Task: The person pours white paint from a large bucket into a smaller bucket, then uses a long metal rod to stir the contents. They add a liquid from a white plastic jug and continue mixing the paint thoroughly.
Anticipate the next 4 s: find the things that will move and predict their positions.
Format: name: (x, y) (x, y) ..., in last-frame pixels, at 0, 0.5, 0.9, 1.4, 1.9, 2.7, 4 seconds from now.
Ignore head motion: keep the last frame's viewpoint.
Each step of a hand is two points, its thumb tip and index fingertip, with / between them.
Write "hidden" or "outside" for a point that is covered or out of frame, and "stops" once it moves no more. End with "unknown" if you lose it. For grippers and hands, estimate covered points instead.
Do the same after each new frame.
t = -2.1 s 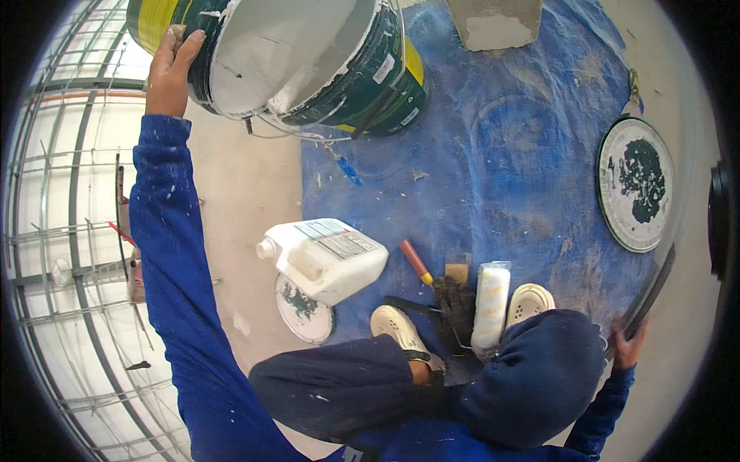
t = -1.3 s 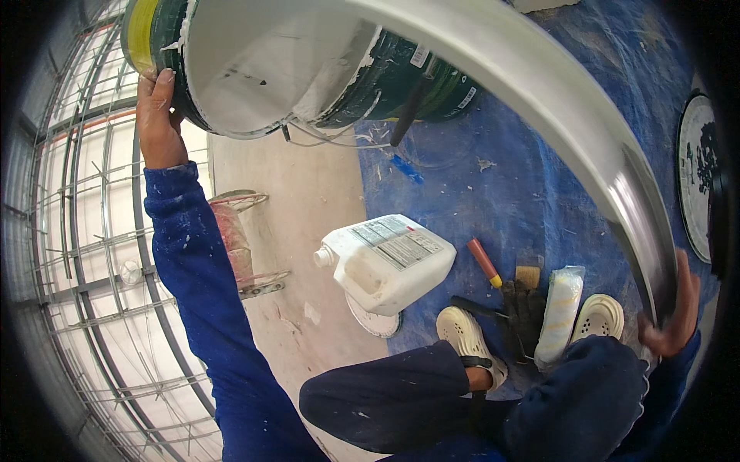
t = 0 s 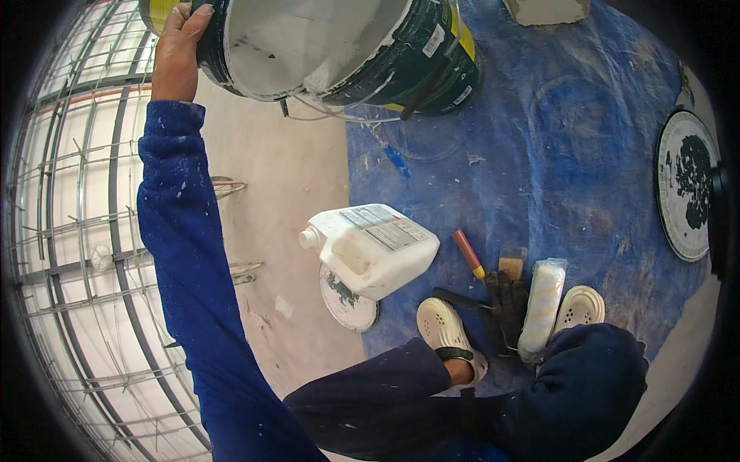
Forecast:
green paint bucket with yellow label: (243, 40) (249, 51) (246, 45) (247, 55) (255, 42) stops
long metal rod: hidden hidden hidden (620, 36) (630, 44) (620, 57) (551, 33)
left hand: (193, 14)/(196, 12) (200, 12)/(199, 4) (201, 11)/outside (208, 13)/(200, 12) (209, 12)/(199, 4) (209, 11)/outside (219, 8)/outside
right hand: (521, 7)/outside (608, 70)/(575, 21) (606, 76)/(580, 27) (623, 99)/(607, 56) outside outside (578, 60)/(510, 7)

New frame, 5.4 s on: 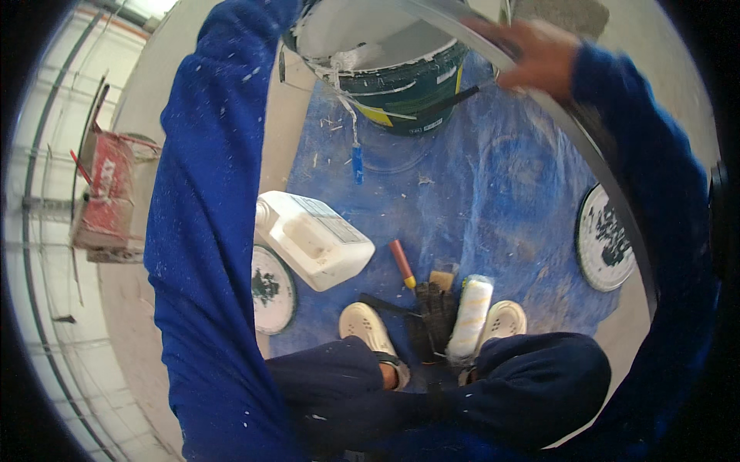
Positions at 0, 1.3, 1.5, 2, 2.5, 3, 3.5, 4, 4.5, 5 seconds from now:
green paint bucket with yellow label: (324, 16) (377, 9) (370, 10) (367, 24) (370, 22) (378, 14) outside outside (374, 17) outside
long metal rod: (532, 83) (580, 123) (541, 67) (562, 169) (528, 153) (579, 119) (566, 140) (598, 108) (549, 152) (591, 104)
right hand: (514, 83)/(468, 24) (577, 155)/(544, 68) (497, 53)/outside (551, 189)/(538, 91) (501, 157)/(497, 76) (545, 108)/(494, 13) (562, 168)/(522, 78) (567, 104)/(518, 17) (510, 146)/(490, 68) (584, 120)/(530, 25)

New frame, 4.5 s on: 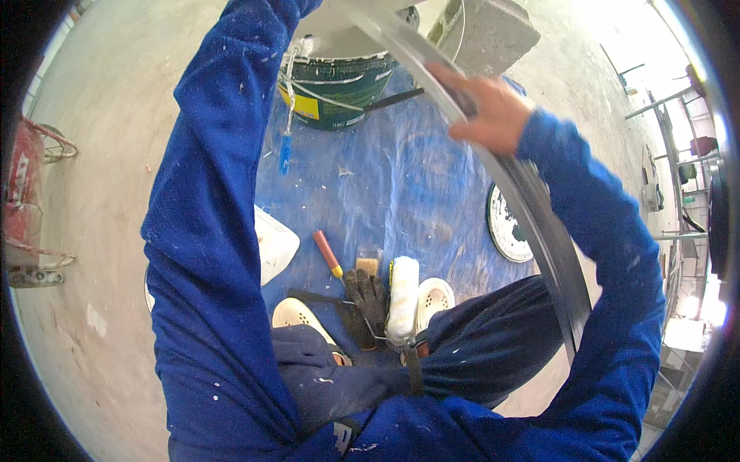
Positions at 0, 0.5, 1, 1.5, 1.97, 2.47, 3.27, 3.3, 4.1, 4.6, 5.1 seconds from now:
green paint bucket with yellow label: (347, 12) outside outside (367, 0) (361, 4) outside outside outside outside outside outside
long metal rod: (486, 139) (525, 105) (488, 72) (503, 164) (493, 113) (517, 130) (468, 94) (464, 99) (512, 109) (530, 153) (515, 126)
right hand: (455, 133)/(442, 71) (519, 116)/(487, 44) (444, 30)/outside (497, 189)/(491, 116) (462, 93)/(454, 35) (508, 154)/(497, 70) (410, 54)/(405, 7) (412, 62)/(405, 14) (506, 124)/(485, 55) (545, 201)/(518, 127) (527, 164)/(498, 93)

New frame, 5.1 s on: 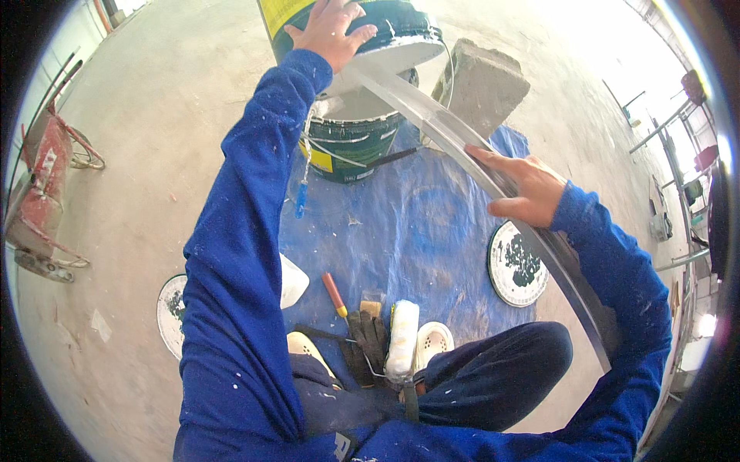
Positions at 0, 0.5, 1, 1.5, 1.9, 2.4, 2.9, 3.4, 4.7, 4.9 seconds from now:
green paint bucket with yellow label: (356, 30) (352, 34) (372, 57) (363, 79) hidden hidden hidden hidden hidden hidden
long metal rod: (491, 176) (508, 150) (504, 131) (518, 118) (507, 105) (504, 99) (517, 95) (513, 109) (521, 109) (521, 136)
right hand: (503, 208)/(478, 148) (541, 192)/(503, 140) (542, 167)/(493, 122) (570, 145)/(515, 112) (562, 127)/(503, 94) (562, 117)/(499, 92) (567, 113)/(512, 88) (569, 133)/(511, 96) (565, 140)/(517, 100) (557, 169)/(518, 123)

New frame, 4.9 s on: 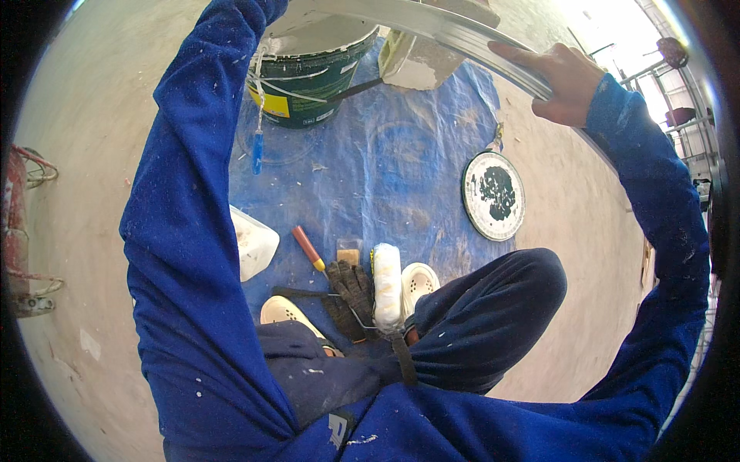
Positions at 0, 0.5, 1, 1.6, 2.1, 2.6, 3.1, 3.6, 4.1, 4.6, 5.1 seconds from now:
green paint bucket with yellow label: hidden hidden hidden (282, 12) outside outside (295, 11) (299, 12) (302, 9) outside outside
long metal rod: (503, 60) (492, 30) (484, 89) (503, 74) (492, 83) (464, 68) (476, 87) (470, 71) (485, 62) (501, 50) (484, 107)
right hand: (544, 96)/(499, 47) (519, 52)/(473, 4) (499, 105)/(461, 49) (521, 110)/(486, 53) (447, 55)/(423, 10) (469, 92)/(451, 44) (516, 132)/(479, 79) (491, 106)/(445, 51) (518, 98)/(453, 33) (543, 89)/(485, 29) (513, 153)/(487, 80)

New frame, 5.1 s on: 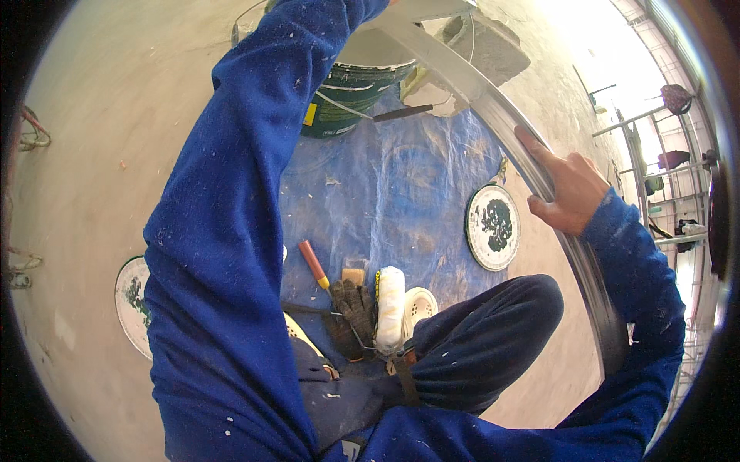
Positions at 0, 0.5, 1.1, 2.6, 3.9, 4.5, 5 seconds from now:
green paint bucket with yellow label: (410, 7) hidden hidden (407, 5) (413, 3) outside outside
long metal rod: (526, 156) (529, 157) (562, 79) (549, 84) (558, 76) (570, 99) (574, 116)
right hand: (545, 202)/(532, 131) (547, 214)/(536, 143) (592, 103)/(549, 62) (584, 107)/(541, 73) (594, 102)/(550, 64) (606, 134)/(565, 85) (601, 167)/(568, 103)

